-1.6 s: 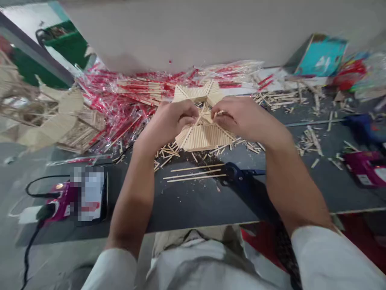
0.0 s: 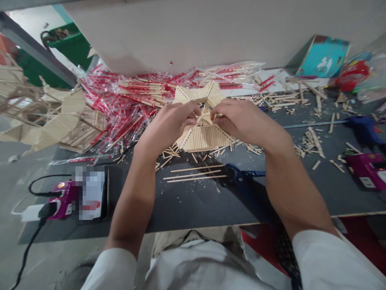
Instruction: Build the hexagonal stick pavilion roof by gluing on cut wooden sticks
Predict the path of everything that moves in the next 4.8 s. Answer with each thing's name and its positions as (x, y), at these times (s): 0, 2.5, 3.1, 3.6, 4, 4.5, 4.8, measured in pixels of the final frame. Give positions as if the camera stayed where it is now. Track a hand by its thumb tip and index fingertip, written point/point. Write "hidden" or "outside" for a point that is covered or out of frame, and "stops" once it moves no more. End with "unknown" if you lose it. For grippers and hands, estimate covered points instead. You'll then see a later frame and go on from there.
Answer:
short wooden stick: (217, 115) (240, 87) (228, 121) (224, 114) (220, 108) (212, 97) (210, 93)
left hand: (192, 118)/(201, 118) (183, 112)/(179, 124) (183, 136)/(186, 123) (181, 138)/(182, 124) (182, 136)/(184, 123) (180, 123)/(179, 125) (180, 117)/(176, 123)
right hand: (216, 119)/(211, 122) (245, 68)/(241, 92) (227, 119)/(228, 123) unknown

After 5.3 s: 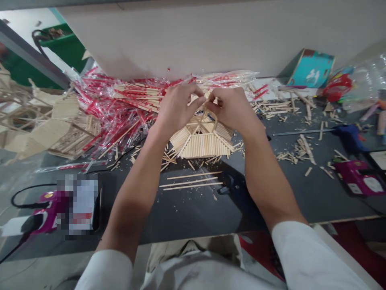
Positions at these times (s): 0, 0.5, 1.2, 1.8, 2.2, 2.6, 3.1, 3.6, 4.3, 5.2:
left hand: (207, 100)/(203, 99) (207, 100)/(207, 100) (205, 100)/(206, 100) (205, 105)/(211, 100) (204, 105)/(211, 99) (201, 107)/(212, 98) (195, 108)/(211, 98) stops
right hand: (207, 105)/(206, 107) (206, 105)/(208, 107) (206, 105)/(207, 105) (206, 107)/(208, 105) (205, 107)/(209, 106) (207, 107)/(209, 107) (214, 107)/(213, 101) (215, 105)/(213, 101) (204, 104)/(205, 106) (205, 105)/(206, 106)

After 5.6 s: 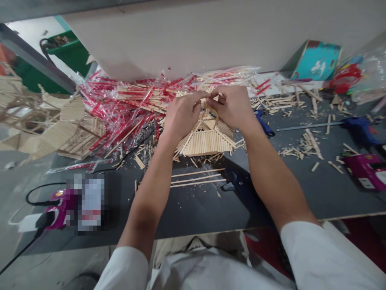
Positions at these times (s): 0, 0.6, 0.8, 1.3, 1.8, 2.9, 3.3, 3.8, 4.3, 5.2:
short wooden stick: hidden hidden hidden (211, 96) (338, 156) (223, 94) (212, 98) (217, 90) (226, 79) (209, 94)
left hand: (197, 105)/(212, 94) (196, 105)/(210, 95) (197, 106)/(211, 95) (198, 105)/(210, 94) (197, 104)/(209, 95) (197, 106)/(209, 93) (198, 106)/(207, 97) (194, 91)/(194, 88) (182, 89)/(188, 82) unknown
right hand: (207, 102)/(208, 103) (207, 102)/(207, 103) (206, 102)/(207, 103) (212, 106)/(213, 104) (320, 141)/(253, 157) (224, 98)/(224, 95) (213, 105)/(213, 102) (232, 70)/(219, 90) (217, 79)/(213, 80) (208, 99)/(208, 99)

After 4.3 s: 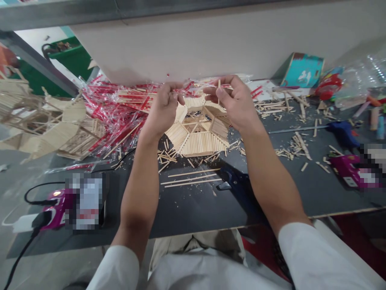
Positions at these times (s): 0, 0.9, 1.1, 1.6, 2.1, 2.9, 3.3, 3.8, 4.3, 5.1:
short wooden stick: (219, 85) (204, 99) (204, 99) (203, 100) (203, 100) (204, 100) (204, 100) (204, 101) (205, 102) (224, 95)
right hand: (211, 85)/(208, 86) (204, 103)/(204, 103) (203, 103)/(204, 103) (204, 104)/(204, 105) (205, 104)/(205, 106) (205, 104)/(204, 106) (206, 104)/(204, 106) (206, 105)/(204, 105) (208, 105)/(203, 106) (219, 100)/(216, 93)

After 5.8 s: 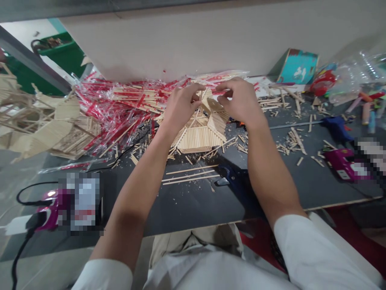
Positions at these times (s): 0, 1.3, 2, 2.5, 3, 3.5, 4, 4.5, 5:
short wooden stick: (220, 93) (204, 91) (219, 94) (208, 111) (203, 111) (187, 121) stops
left hand: (197, 104)/(206, 89) (201, 98)/(200, 82) (155, 131)/(156, 128) (151, 157)/(146, 155) unknown
right hand: (217, 99)/(213, 92) (196, 92)/(200, 89) (207, 103)/(216, 95) (202, 120)/(207, 113) (194, 119)/(201, 116) (182, 127)/(185, 123) (182, 128)/(186, 125) stops

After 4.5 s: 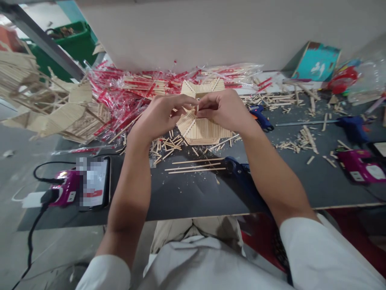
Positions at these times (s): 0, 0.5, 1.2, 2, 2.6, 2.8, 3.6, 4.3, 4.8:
short wooden stick: (197, 109) (197, 108) (198, 109) (198, 108) (196, 108) (196, 110) (220, 159) (222, 177) (195, 177)
long wooden stick: (197, 171) (197, 171) (197, 171) (197, 171) (197, 171) (197, 171) (198, 169) (194, 161) (185, 159)
left hand: (179, 114)/(198, 106) (179, 119)/(199, 101) (172, 116)/(177, 108) (158, 120)/(155, 117) (183, 155)/(181, 156) (194, 175)/(193, 170) (185, 167)/(186, 170) (199, 175)/(199, 170) (194, 180)/(194, 177)
right hand: (192, 117)/(196, 113) (192, 117)/(197, 114) (195, 117)/(197, 113) (192, 118)/(196, 113) (194, 117)/(196, 114) (195, 118)/(195, 114) (212, 166)/(218, 159) (219, 178)/(222, 175) (192, 179)/(191, 178)

